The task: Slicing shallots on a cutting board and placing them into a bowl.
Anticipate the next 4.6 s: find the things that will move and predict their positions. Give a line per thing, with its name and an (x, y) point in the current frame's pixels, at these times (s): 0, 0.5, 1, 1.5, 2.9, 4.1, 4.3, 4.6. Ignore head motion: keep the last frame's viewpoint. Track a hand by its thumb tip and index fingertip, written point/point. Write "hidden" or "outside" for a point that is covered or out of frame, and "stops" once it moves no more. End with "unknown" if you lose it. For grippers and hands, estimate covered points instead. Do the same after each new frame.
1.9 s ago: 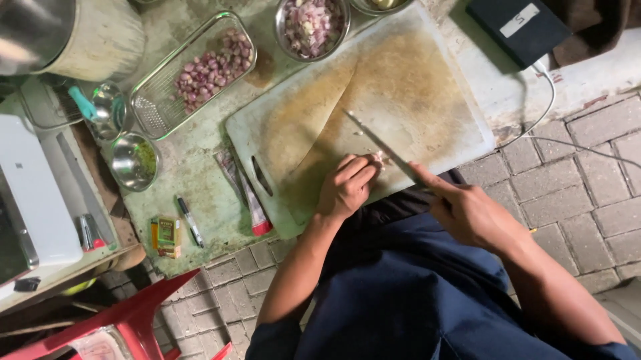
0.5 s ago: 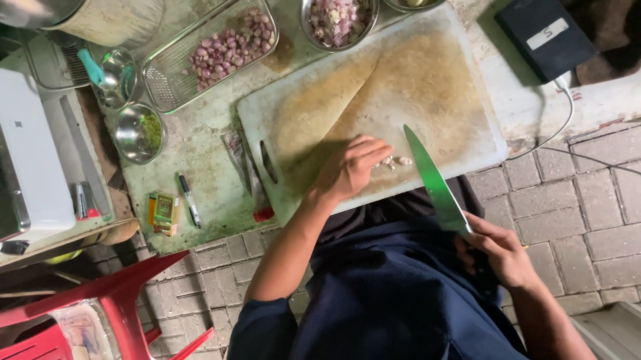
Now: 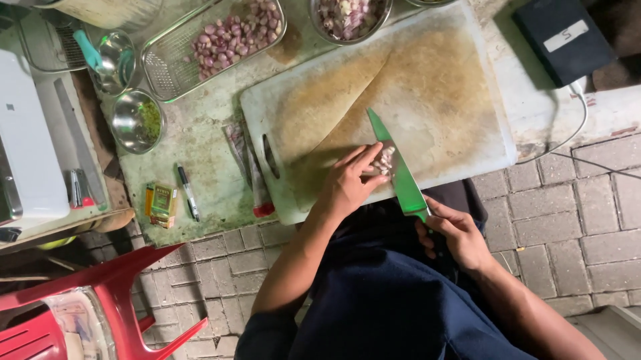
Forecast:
chef's knife with black handle: (408, 190) (396, 174) (388, 104) (457, 143) (449, 146) (412, 182) stops
small heap of shallot slices: (385, 160) (381, 143) outside outside hidden hidden hidden hidden
tiny shallot scraps: hidden hidden (385, 120) (385, 120) (385, 120) (373, 114) stops
left hand: (384, 180)/(382, 144) (384, 158)/(369, 127) outside (335, 7)/outside (372, 74)/(371, 69) (369, 117)/(374, 104) (372, 127)/(376, 104) (371, 121)/(374, 105)
right hand: (426, 220)/(412, 194) (412, 208)/(402, 182) (401, 126)/(383, 103) (481, 175)/(464, 149) (472, 184)/(451, 158) (437, 206)/(417, 185) stops

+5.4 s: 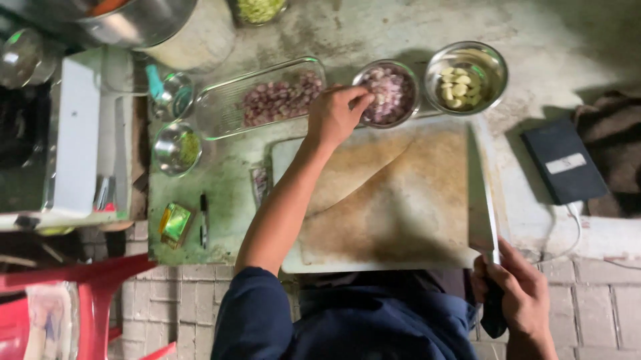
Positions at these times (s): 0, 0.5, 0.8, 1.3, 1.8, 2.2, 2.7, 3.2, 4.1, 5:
chef's knife with black handle: (483, 222) (465, 193) (464, 197) (436, 234) (417, 262) (417, 273) (412, 267) (427, 293) (427, 304) (417, 271)
left hand: (370, 98)/(366, 92) (297, 88)/(308, 79) (296, 84)/(304, 77) (388, 222)/(387, 226) (401, 221)/(399, 230) (402, 223)/(402, 225) (402, 220)/(403, 223) (405, 224)/(406, 227) stops
right hand: (489, 261)/(485, 230) (467, 230)/(460, 210) (468, 232)/(471, 200) (451, 280)/(447, 244) (436, 315)/(433, 278) (438, 331)/(434, 291) (431, 325)/(427, 281) outside/(445, 316) outside/(438, 338) (437, 326)/(428, 283)

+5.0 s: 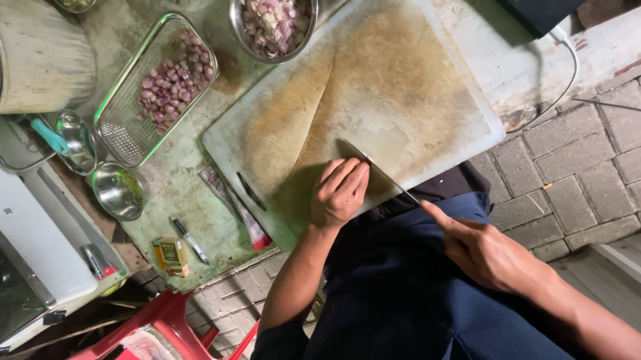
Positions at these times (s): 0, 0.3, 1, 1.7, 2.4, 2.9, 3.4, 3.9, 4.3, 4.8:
chef's knife with black handle: (409, 195) (443, 220) (404, 193) (429, 214) (418, 207) (434, 211) (422, 211) (428, 203) (439, 198) (505, 206)
left hand: (366, 163)/(367, 163) (367, 164)/(367, 165) (364, 163)/(365, 165) (362, 166)/(363, 168) (360, 164)/(361, 165) (359, 163)/(360, 166) (359, 164)/(360, 166) (359, 164)/(357, 175) (389, 198)/(383, 177) (369, 187)/(364, 165)
right hand: (450, 241)/(424, 201) (494, 279)/(494, 290) (445, 240)/(421, 205) (474, 265)/(449, 224) (462, 260)/(438, 221) (481, 266)/(456, 237) (467, 263)/(440, 220) (476, 256)/(455, 215) (476, 233)/(451, 217) (544, 249)/(525, 223)

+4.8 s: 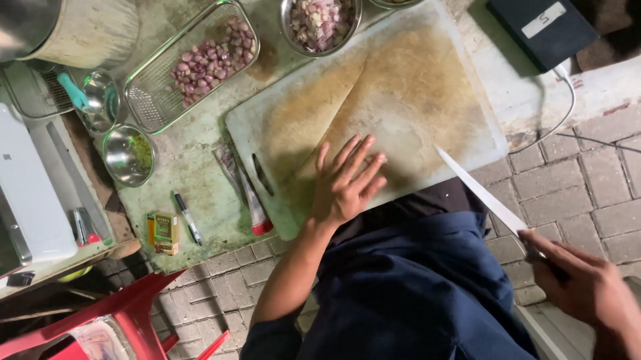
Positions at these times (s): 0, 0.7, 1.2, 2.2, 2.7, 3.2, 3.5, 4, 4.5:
chef's knife with black handle: (506, 217) (424, 213) (407, 149) (445, 85) (445, 84) (440, 89) (440, 93) (421, 162) (407, 184)
small pale peeled shallot: (384, 156) (378, 155) (335, 71) hidden hidden hidden hidden hidden hidden
small purple peeled shallot: hidden hidden hidden hidden hidden (188, 58) (200, 65) (285, 110) (378, 159)
left hand: (387, 177)/(384, 157) (382, 167)/(383, 152) (342, 79)/(341, 69) (211, 53)/(217, 47) (208, 55)/(211, 50) (195, 60)/(192, 54) (205, 65)/(200, 64) (371, 157)/(374, 153) (380, 161)/(379, 162)
right hand: (539, 260)/(524, 233) (458, 240)/(435, 217) (439, 183)/(418, 153) (464, 132)/(456, 98) (464, 132)/(460, 97) (459, 132)/(451, 94) (456, 133)/(450, 96) (445, 217)/(435, 175) (443, 230)/(427, 191)

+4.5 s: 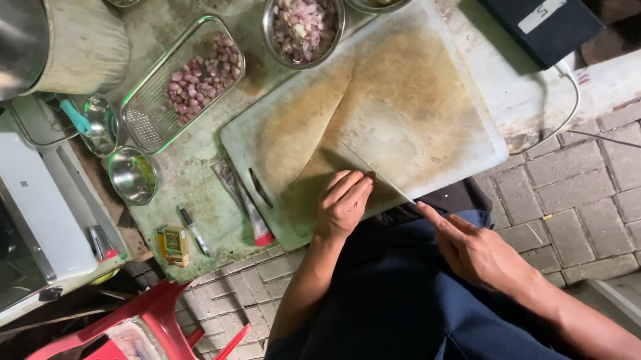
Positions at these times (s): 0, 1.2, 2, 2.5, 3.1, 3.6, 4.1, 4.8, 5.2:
chef's knife with black handle: (403, 194) (432, 221) (395, 192) (442, 225) (411, 203) (440, 221) (421, 208) (423, 215) (413, 206)
right hand: (441, 239)/(422, 202) (478, 277)/(452, 235) (439, 233)/(411, 198) (497, 275)/(465, 245) (459, 249)/(429, 212) (496, 269)/(462, 237) (471, 251)/(440, 220) (473, 260)/(441, 227) (461, 247)/(429, 212)

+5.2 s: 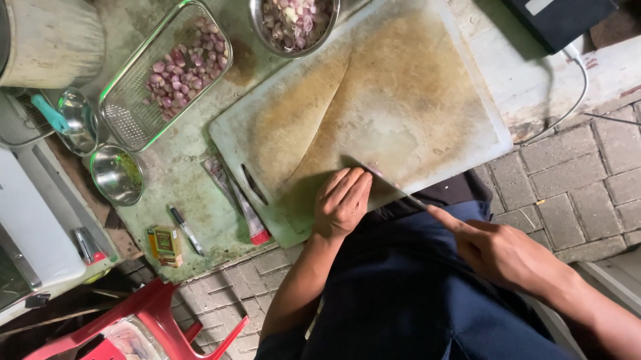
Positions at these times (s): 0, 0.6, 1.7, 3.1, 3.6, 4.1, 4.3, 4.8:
chef's knife with black handle: (414, 201) (426, 210) (432, 210) (423, 211) (416, 204) (422, 209) (422, 209) (417, 209)
right hand: (463, 242)/(431, 207) (483, 253)/(448, 225) (485, 253)/(453, 220) (476, 255)/(443, 222) (468, 248)/(436, 212) (472, 255)/(442, 217) (473, 254)/(443, 215) (465, 252)/(435, 219)

